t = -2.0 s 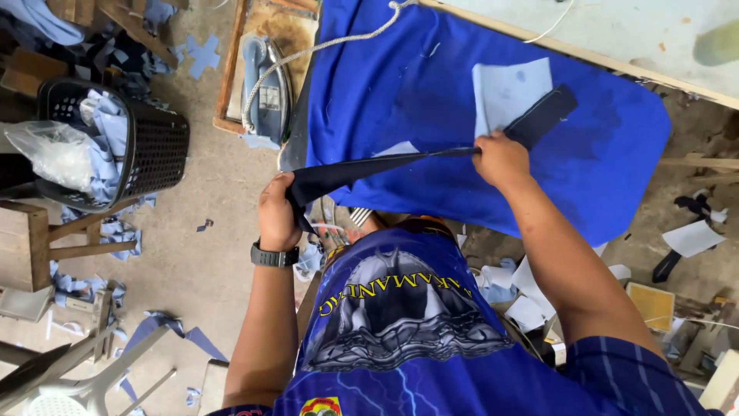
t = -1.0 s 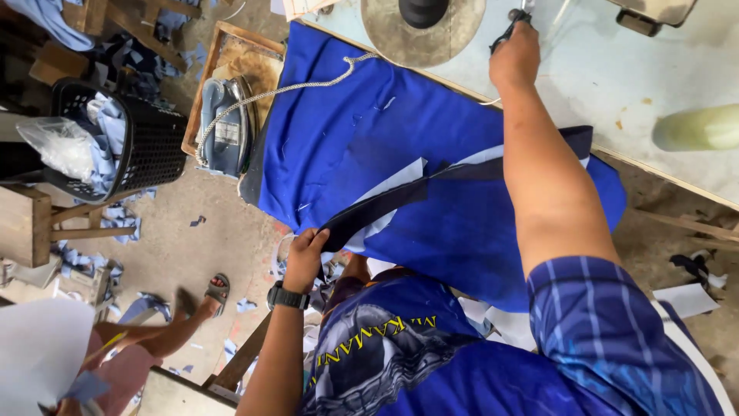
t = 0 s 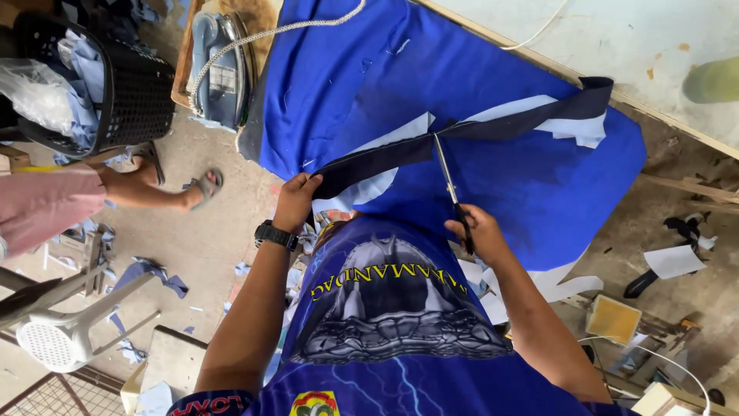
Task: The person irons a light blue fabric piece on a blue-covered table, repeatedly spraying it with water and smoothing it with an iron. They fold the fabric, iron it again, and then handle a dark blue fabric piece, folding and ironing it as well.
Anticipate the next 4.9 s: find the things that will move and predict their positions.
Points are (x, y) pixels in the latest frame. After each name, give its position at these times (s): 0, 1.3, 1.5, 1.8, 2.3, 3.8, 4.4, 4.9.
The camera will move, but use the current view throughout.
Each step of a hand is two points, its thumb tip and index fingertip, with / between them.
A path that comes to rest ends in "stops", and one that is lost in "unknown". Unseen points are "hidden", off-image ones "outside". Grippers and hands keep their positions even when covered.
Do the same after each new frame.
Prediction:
light blue fabric piece with navy band: (372, 164) (592, 0) outside (485, 155) (442, 236) (526, 112) (467, 158) (470, 147)
light blue fabric piece with navy band: (540, 117) (540, 117) (540, 117) (552, 129) (644, 62) stops
black-handled scissors: (453, 194) (626, 16) (631, 17) (627, 19) hidden hidden hidden hidden
left hand: (318, 178)/(319, 187) (542, 10)/(535, 14) (554, 44)/(541, 52) (424, 188)/(417, 186) (446, 237)/(453, 226) (417, 99)/(429, 86) (384, 176)/(388, 171) (419, 162)/(422, 154)
right hand: (446, 224)/(454, 209) (600, 44)/(622, 43) (605, 38)/(657, 19) (510, 138)/(512, 129) (484, 170)/(463, 120) (629, 141)/(617, 129) (524, 212)/(517, 205) (512, 190)/(517, 179)

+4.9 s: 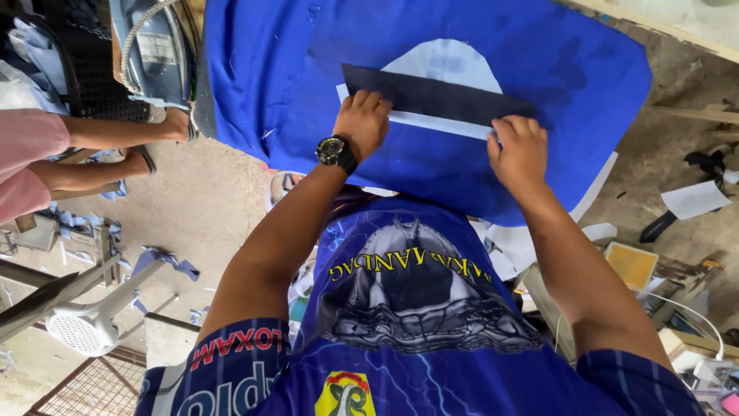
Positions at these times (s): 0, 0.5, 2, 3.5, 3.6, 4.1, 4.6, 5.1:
light blue fabric piece with navy band: (436, 92) (440, 93) (436, 143) (425, 139) stops
spray bottle with green and white nozzle: hidden hidden hidden hidden (576, 37) (446, 187) (431, 190) (446, 196)
left hand: (385, 117)/(387, 108) (379, 115)/(379, 109) (424, 146)/(422, 104) (419, 138)/(410, 104) (446, 141)/(429, 88) (473, 207)/(463, 171) (453, 202)/(445, 168) (465, 209)/(459, 179)
right hand: (491, 138)/(495, 125) (496, 138)/(501, 129) (447, 148)/(472, 112) unknown

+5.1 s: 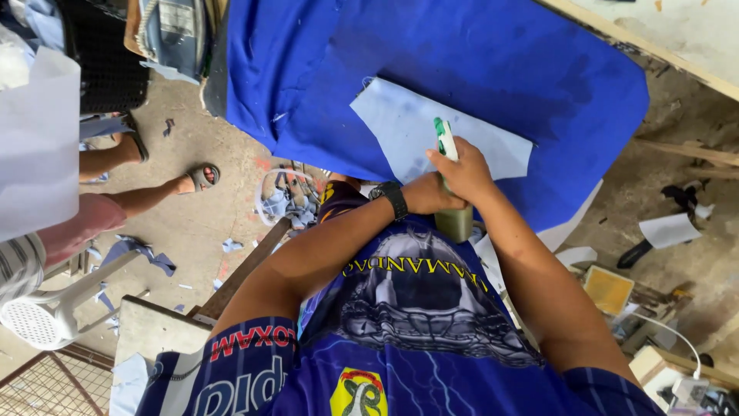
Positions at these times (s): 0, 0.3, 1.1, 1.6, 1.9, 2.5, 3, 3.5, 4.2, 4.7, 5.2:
spray bottle with green and white nozzle: (451, 193) (469, 204) (498, 222) (485, 209) (476, 203) (434, 177) (398, 176) (375, 161) (402, 168) (484, 206) (668, 110)
blue and chrome clothes iron: (176, 35) (176, 35) (176, 35) (176, 35) (176, 35) (176, 35) (182, 7) (186, 14) (177, 7) (365, 88) (455, 96)
left hand: (471, 205)/(464, 179) (490, 221)/(485, 191) (506, 237)/(496, 214) (497, 224)/(482, 204) (412, 149)/(408, 132) (139, 14)/outside outside outside outside/(133, 6) (356, 58)/(352, 82) (467, 49)/(466, 81)
right hand: (430, 152)/(441, 154) (454, 161)/(464, 164) (518, 175)/(515, 181) (493, 162)/(490, 171) (484, 154)/(479, 164) (430, 127)/(428, 133) (388, 119)/(385, 133) (360, 102)/(367, 112) (391, 111)/(400, 121) (508, 158)/(500, 170) (733, 58)/outside

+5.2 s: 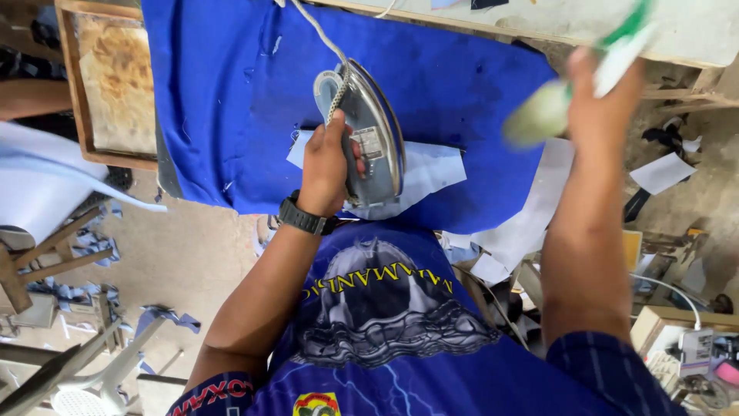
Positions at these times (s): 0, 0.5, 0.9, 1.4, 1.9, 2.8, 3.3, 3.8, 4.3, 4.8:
spray bottle with green and white nozzle: (566, 95) outside outside stops
blue and chrome clothes iron: (364, 136) (383, 142) (398, 149) (413, 162) (445, 161) (408, 153) (424, 155) (418, 155) (409, 146) (395, 146)
left hand: (338, 112)/(351, 135) (367, 117)/(378, 138) (412, 149)/(406, 150) (443, 205)/(448, 185) (404, 177)/(403, 167) (344, 164)/(355, 136) (360, 165)/(372, 138) (358, 160)/(370, 133) (362, 171)/(360, 159) (319, 153)/(321, 134)
right hand: (585, 50)/(602, 45) outside (404, 114)/(406, 124) (393, 170)/(430, 121) (435, 160)/(444, 121) (387, 169)/(396, 134) (402, 169)/(414, 134) (397, 169)/(409, 134) (391, 163)/(397, 130) (379, 160)/(385, 126)

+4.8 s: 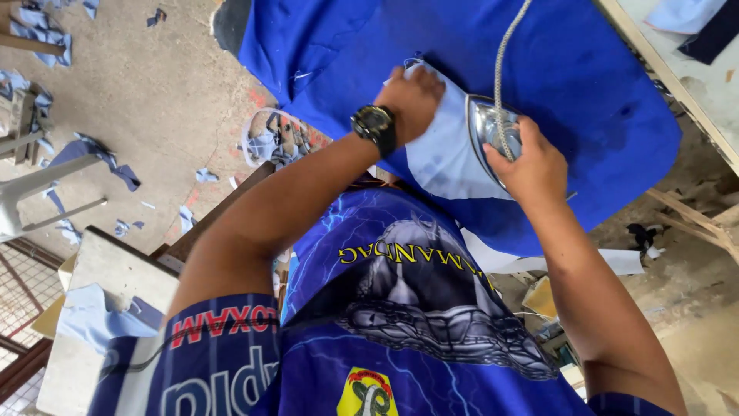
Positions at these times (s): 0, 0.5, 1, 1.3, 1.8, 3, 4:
blue and chrome clothes iron: (499, 139) (496, 132) (475, 109) (480, 108) (472, 94) (455, 78) (543, 125)
left hand: (429, 104)/(441, 83) (425, 58)/(432, 56) (423, 53)/(425, 57) (428, 50)/(425, 57) (427, 47)/(422, 43) (378, 133)/(377, 136) (427, 125)/(428, 84)
right hand: (489, 148)/(518, 119) (485, 146)/(513, 116) (459, 119)/(489, 91) (465, 122)/(493, 92) (452, 108)/(484, 82) (431, 91)/(470, 62) (532, 120)/(571, 103)

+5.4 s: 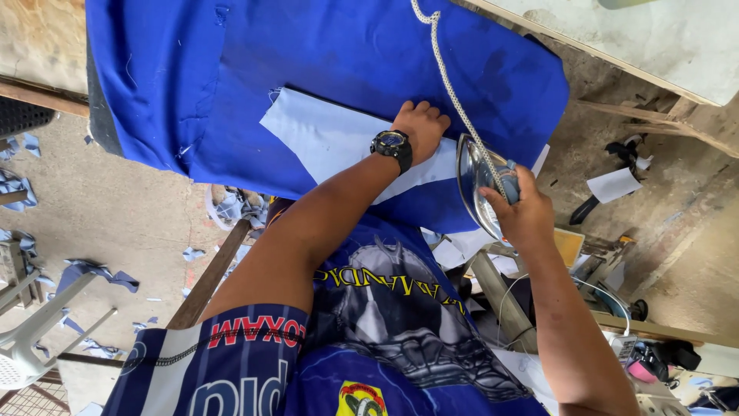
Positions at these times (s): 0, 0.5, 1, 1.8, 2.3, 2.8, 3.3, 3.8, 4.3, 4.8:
light blue fabric piece with navy band: (356, 144) (356, 144) (356, 144) (353, 142) (343, 138) (328, 152) stops
blue and chrome clothes iron: (488, 187) (480, 183) (475, 161) (449, 136) (428, 128) (374, 116) (396, 123) (316, 105) (360, 115) (306, 101)
left hand: (436, 130)/(440, 127) (440, 125)/(442, 126) (406, 127)/(404, 114) (280, 85)/(285, 88) (271, 82)/(281, 86) (259, 86)/(266, 79) (278, 109)/(281, 118) (304, 188)/(302, 189) (293, 161)/(283, 127) (283, 162)/(273, 129)
right hand: (482, 190)/(512, 170) (468, 189)/(497, 167) (463, 168)/(493, 145) (430, 158)/(448, 123) (413, 148)/(432, 114) (351, 138)/(364, 101) (383, 144)/(404, 108) (295, 127)/(319, 92) (351, 128)/(372, 93) (299, 118)/(315, 77)

